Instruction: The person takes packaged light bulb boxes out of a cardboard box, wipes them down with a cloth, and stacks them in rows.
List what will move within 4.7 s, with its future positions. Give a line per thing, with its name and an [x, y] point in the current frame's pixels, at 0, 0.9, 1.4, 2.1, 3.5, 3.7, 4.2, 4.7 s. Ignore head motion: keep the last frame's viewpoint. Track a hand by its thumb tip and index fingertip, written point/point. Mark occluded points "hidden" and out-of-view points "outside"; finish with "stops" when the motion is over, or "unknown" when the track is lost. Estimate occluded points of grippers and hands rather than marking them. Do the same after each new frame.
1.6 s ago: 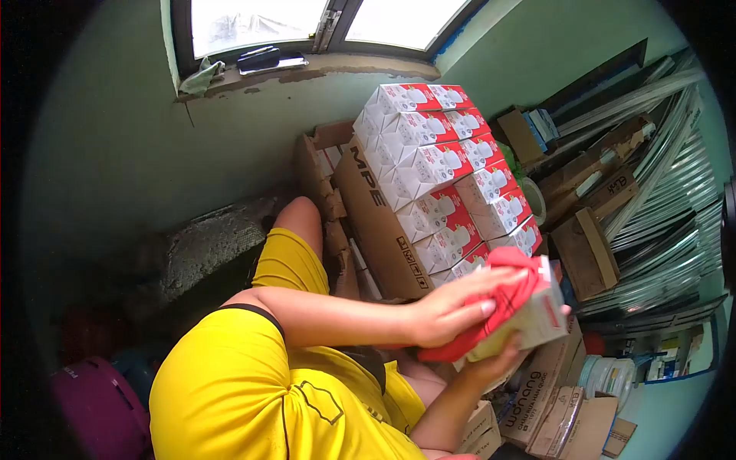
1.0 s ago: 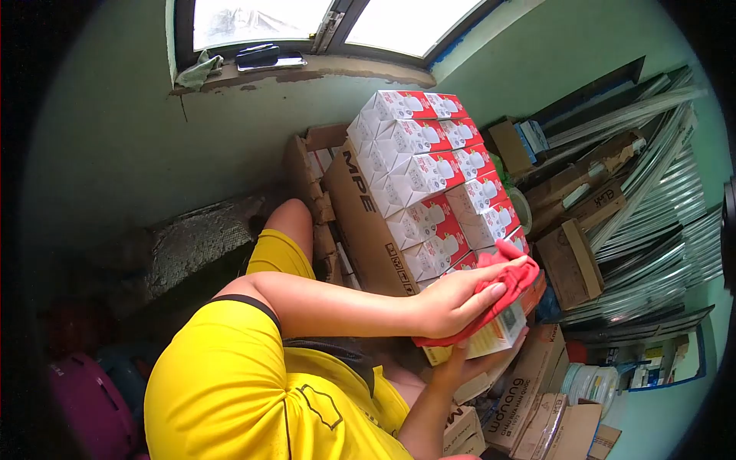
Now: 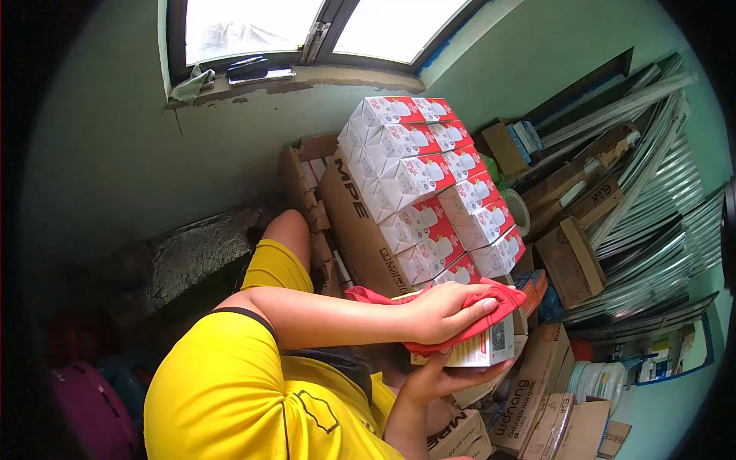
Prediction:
red cloth: [483, 313] [500, 338] [510, 366] [499, 371] [503, 386] [525, 322] [494, 288] [461, 252]
red and white light bulb box: [474, 342] [467, 365] [454, 394] [428, 374] [435, 403] [465, 366] [492, 345] [490, 323]
left hand: [493, 306]/[500, 300] [522, 338]/[541, 322] [500, 386]/[531, 371] [441, 392]/[540, 379] [459, 395]/[525, 366] [481, 352]/[516, 325] [470, 330]/[487, 283] [438, 287]/[448, 260]
right hand: [448, 344]/[514, 364] [462, 386]/[513, 359] [467, 404]/[491, 351] [518, 353]/[516, 317] [490, 379]/[500, 343] [495, 378]/[498, 341] [478, 366]/[525, 336] [459, 355]/[509, 326]

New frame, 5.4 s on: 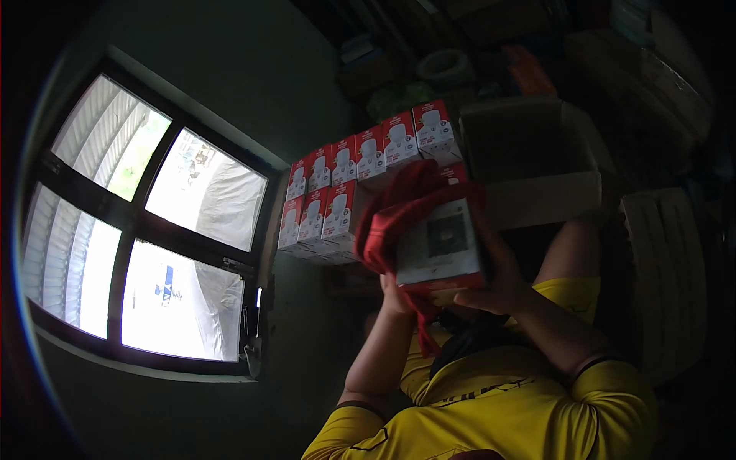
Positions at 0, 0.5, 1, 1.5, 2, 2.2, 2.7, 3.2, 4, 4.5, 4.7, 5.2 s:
red cloth: [389, 221] [407, 238] [398, 214] [390, 221] [424, 255] [427, 263] [316, 362] [298, 388] [305, 361] [302, 343] [293, 355] [289, 333]
red and white light bulb box: [442, 245] [453, 209] [453, 248] [450, 282] [471, 246] [488, 205] [392, 201] [376, 217] [374, 208] stops
left hand: [388, 267]/[410, 238] [436, 257]/[417, 229] [404, 241]/[417, 217] [367, 253]/[409, 219] [434, 272]/[440, 249] [424, 268]/[416, 243] [294, 363]/[291, 352] [275, 397]/[271, 386] [270, 370]/[270, 352] [273, 355]/[270, 339] [269, 354]/[260, 339] [251, 340]/[251, 325]
right hand: [457, 299]/[468, 212] [449, 265]/[500, 177] [478, 280]/[487, 200] [484, 284]/[447, 240] [471, 276]/[472, 216] [506, 215]/[491, 190] [383, 193]/[375, 198] [363, 243]/[361, 194] [480, 391]/[296, 381] [418, 290]/[351, 284] [475, 222]/[405, 246] [605, 308]/[507, 312]

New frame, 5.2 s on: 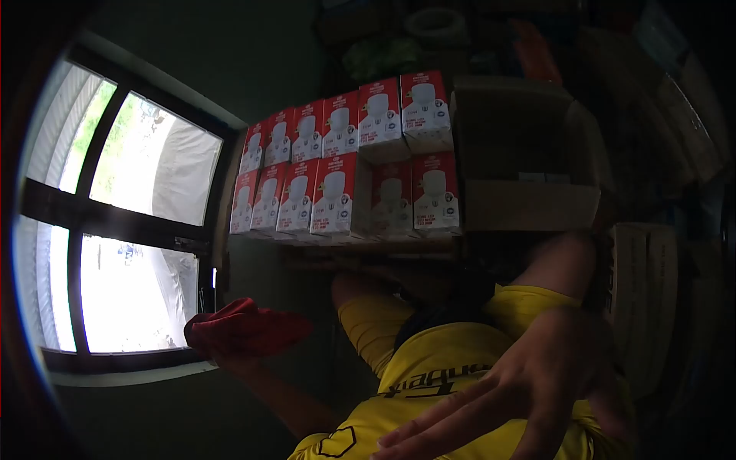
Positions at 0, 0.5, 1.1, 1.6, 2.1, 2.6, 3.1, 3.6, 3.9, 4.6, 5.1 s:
red cloth: [247, 330] [251, 322] [255, 325] hidden hidden hidden hidden hidden hidden hidden [263, 320]
left hand: [210, 342]/[208, 324] [209, 333]/[215, 310] [214, 335]/[219, 311] unknown
right hand: [581, 440]/outside [600, 459]/outside [502, 448]/outside [545, 437]/[570, 448] [557, 438]/[606, 441] [497, 435]/[585, 431] [483, 430]/[562, 433] [532, 453]/[607, 443] [579, 446]/[635, 429] [599, 434]/[603, 430] [640, 291]/[530, 184]

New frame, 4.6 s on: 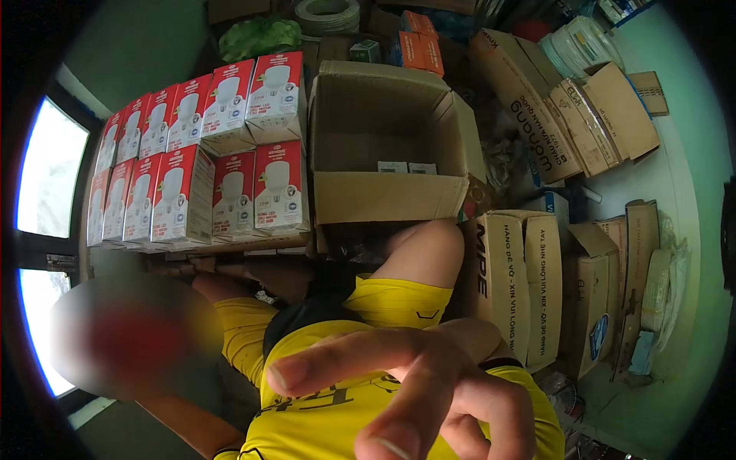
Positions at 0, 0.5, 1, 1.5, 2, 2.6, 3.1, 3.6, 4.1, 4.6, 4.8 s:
red cloth: hidden [130, 344] [240, 331] hidden hidden [255, 361] [228, 336] [229, 294] [180, 367] [189, 415] [187, 420]
right hand: outside [521, 302]/[353, 180] [125, 417]/[119, 348] unknown

